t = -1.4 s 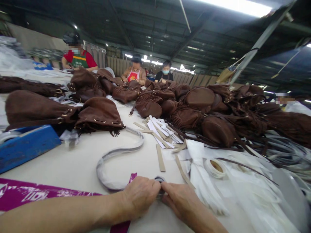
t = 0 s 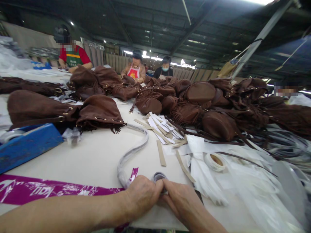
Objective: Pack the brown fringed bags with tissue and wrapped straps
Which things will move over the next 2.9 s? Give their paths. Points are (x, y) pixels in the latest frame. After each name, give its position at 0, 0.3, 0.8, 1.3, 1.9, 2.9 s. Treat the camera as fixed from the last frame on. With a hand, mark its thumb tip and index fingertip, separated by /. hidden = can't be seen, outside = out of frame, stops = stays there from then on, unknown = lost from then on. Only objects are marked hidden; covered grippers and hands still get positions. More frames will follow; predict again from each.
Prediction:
tissue-wrapped bag strap: (127, 176) (143, 172) (152, 180) (155, 180) (157, 177) (158, 177)
right hand: (166, 191)/(163, 191) (166, 190)/(167, 196) (167, 197)/(166, 199) (167, 197)/(168, 200) (168, 197)/(164, 195) (166, 196)/(164, 194)

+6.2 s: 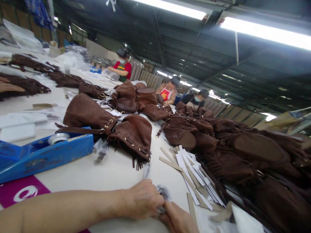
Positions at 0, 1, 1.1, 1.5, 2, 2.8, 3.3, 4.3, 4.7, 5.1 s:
tissue-wrapped bag strap: (162, 194) (160, 200) (158, 198) (162, 166) (164, 168) (152, 154) stops
white and tan cardboard strip: hidden hidden hidden hidden hidden hidden hidden (179, 156) (180, 160) (169, 170)
left hand: (156, 214)/(157, 206) (156, 214)/(154, 204) (154, 210)/(153, 202) (158, 174)/(155, 175) (159, 177)/(157, 178) (155, 158)/(151, 161) (154, 157)/(151, 160) (154, 158)/(151, 160) stops

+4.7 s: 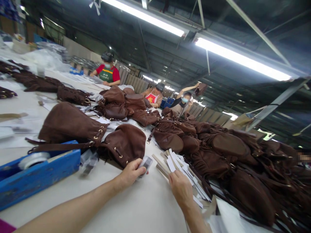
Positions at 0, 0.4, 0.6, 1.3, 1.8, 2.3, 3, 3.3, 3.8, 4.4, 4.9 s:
tissue-wrapped bag strap: (145, 166) (146, 164) (146, 163) (147, 164) (148, 165) (150, 166) (153, 172) (155, 178) (157, 181) (158, 185) (155, 188)
white and tan cardboard strip: (172, 165) (163, 176) (163, 176) (179, 171) (179, 175) (171, 192) (161, 187) (162, 196) (160, 190) (156, 188) (153, 192)
left hand: (147, 169)/(146, 170) (148, 170)/(146, 170) (149, 169)/(146, 169) (148, 171)/(146, 173) (149, 173)/(147, 174) (153, 171)/(155, 171) (156, 182)/(156, 180) (156, 190)/(153, 190) (157, 194)/(156, 192) (153, 200)/(149, 195) (150, 205)/(150, 200)
right hand: (170, 177)/(169, 182) (169, 185)/(168, 191) (169, 186)/(169, 192) (183, 182)/(181, 184) (183, 186)/(179, 186) (173, 191)/(164, 184) (163, 186)/(160, 190) (159, 183)/(157, 184) (163, 191)/(162, 189) (163, 211)/(158, 206) (158, 209)/(157, 213)

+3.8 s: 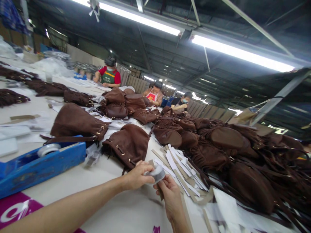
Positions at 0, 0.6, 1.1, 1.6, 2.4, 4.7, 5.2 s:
tissue-wrapped bag strap: (157, 174) (157, 178) (154, 182) (157, 190) (153, 185) (161, 191) (161, 191)
white and tan cardboard strip: (155, 177) (153, 176) (150, 179) (150, 191) (153, 186) hidden hidden
left hand: (153, 180)/(152, 179) (149, 185)/(145, 181) (147, 190)/(147, 186) (144, 195)/(162, 170) (154, 196)/(148, 192) unknown
right hand: (158, 177)/(158, 177) (159, 195)/(154, 191) (154, 193)/(153, 196) (151, 194)/(154, 199) (155, 189)/(157, 180) outside unknown

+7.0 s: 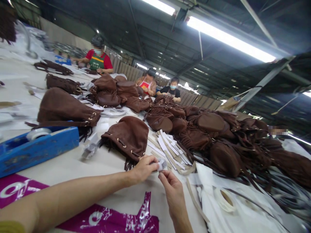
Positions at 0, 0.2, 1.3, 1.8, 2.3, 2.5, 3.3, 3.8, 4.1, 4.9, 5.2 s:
tissue-wrapped bag strap: (161, 165) (161, 167) (157, 168) (158, 182) (152, 180) (156, 165) (158, 205) stops
brown fringed drawstring bag: (127, 138) (127, 138) (127, 138) (127, 138) (131, 143) (132, 143) (145, 151) (145, 150) (151, 151) (147, 152) (148, 150)
small white tissue strip: (162, 166) (163, 168) (159, 168) (162, 180) (154, 174) (157, 159) hidden hidden hidden hidden hidden
left hand: (158, 166)/(157, 168) (159, 168)/(158, 170) (157, 175)/(158, 161) (157, 185)/(163, 179) (115, 144)/(116, 146) (125, 137)/(123, 141) (145, 163)/(147, 159) (130, 158)/(136, 153) (132, 158)/(147, 151) (151, 164)/(153, 161) (149, 159)/(150, 157)
right hand: (160, 172)/(160, 172) (160, 171)/(163, 170) (161, 173)/(159, 177) (157, 181)/(159, 192) (154, 181)/(155, 172) (153, 170)/(152, 164) (166, 153)/(164, 149) (159, 159)/(153, 150) (171, 166)/(165, 166) (153, 180)/(151, 176) (153, 162)/(153, 163)

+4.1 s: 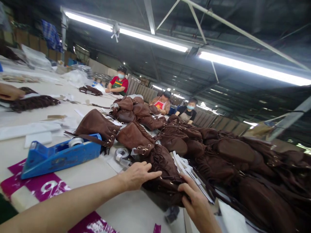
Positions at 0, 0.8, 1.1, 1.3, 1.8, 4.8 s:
brown fringed drawstring bag: (163, 173) (159, 174) (160, 171) (160, 173) (160, 179) (157, 180)
left hand: (144, 176)/(159, 172) (163, 187)/(165, 184) (161, 182)/(161, 179) (159, 180)/(159, 179) (153, 204)/(154, 210) (148, 203)/(149, 211)
right hand: (185, 195)/(179, 194) (164, 207)/(162, 202) (165, 186)/(165, 187) (171, 185)/(171, 190) (183, 200)/(179, 193) unknown

